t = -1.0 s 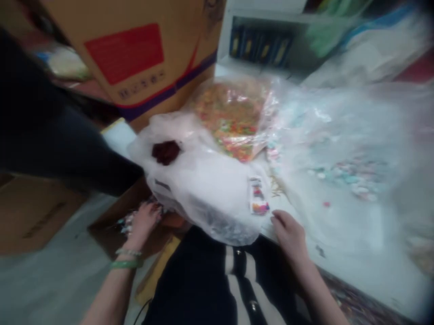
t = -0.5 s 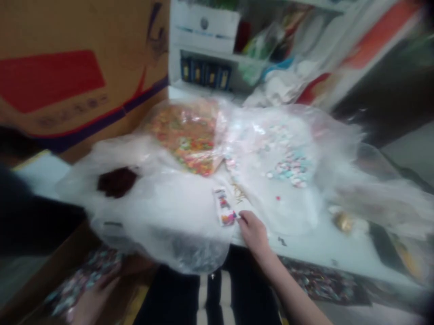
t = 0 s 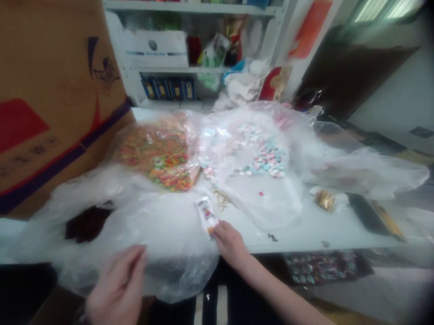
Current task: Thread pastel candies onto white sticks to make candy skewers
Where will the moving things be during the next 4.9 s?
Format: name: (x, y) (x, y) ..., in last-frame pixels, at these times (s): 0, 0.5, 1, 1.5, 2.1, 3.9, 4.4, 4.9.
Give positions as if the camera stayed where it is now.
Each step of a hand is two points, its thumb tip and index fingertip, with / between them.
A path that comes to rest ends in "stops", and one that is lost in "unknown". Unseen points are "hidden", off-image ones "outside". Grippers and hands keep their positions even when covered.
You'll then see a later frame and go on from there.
white plastic bag with dark contents: (129, 235) (128, 240) (129, 231) (134, 223) (134, 223) (132, 235) (142, 223) (121, 226)
right hand: (215, 232)/(214, 238) (237, 227)/(234, 226) (231, 228)/(226, 231) (201, 238)/(194, 228) (225, 204)/(217, 200) (191, 259)/(185, 266) (191, 256)/(179, 259) (193, 263)/(189, 265)

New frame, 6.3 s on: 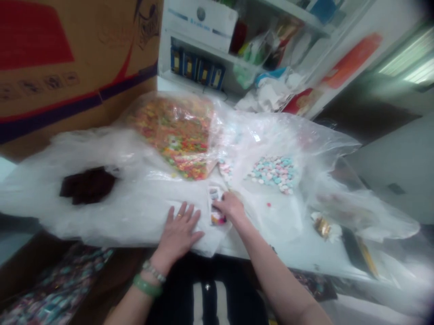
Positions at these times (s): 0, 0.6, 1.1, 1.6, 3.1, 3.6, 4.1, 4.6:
stack of printed candy wrappers: (217, 206) (212, 210) (229, 203) (200, 198) stops
loose bunch of gold twist ties: (235, 200) (235, 200) (235, 200) (235, 200) (235, 200) (230, 189) (221, 198) (233, 205)
left hand: (201, 231)/(200, 213) (201, 230)/(201, 213) (201, 231)/(200, 212) (199, 228)/(197, 213) (217, 214)/(219, 214) (213, 217)/(219, 217) stops
right hand: (215, 202)/(221, 201) (207, 203)/(210, 202) (229, 201)/(230, 201) (203, 197)/(204, 188) (252, 222)/(245, 216) (231, 190)/(231, 185) (219, 194)/(216, 183) (238, 210)/(234, 202)

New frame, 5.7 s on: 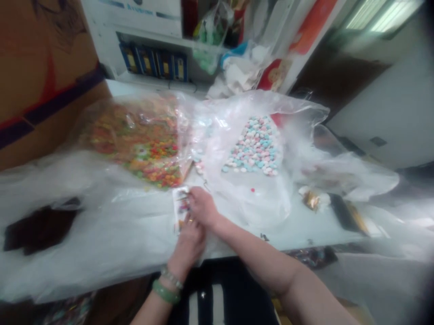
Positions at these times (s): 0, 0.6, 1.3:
loose bunch of gold twist ties: (184, 202) (168, 218) (168, 218)
right hand: (190, 195)/(187, 198) (207, 186)/(205, 187) (186, 195)/(182, 197)

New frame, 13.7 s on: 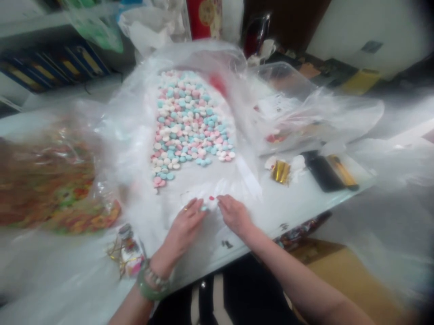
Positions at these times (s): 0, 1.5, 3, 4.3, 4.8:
white stick: hidden (221, 211) (219, 208) (192, 230) (196, 231)
pastel blue candy: (204, 209) hidden hidden (180, 222) (189, 223)
left hand: (199, 219)/(207, 215) (209, 215)/(214, 214) (181, 216)/(183, 213) (179, 220)/(184, 215) (189, 221)/(192, 217)
right hand: (220, 203)/(214, 201) (224, 210)/(220, 214) (224, 210)/(221, 216) (205, 237)/(201, 239) (205, 237)/(204, 240)

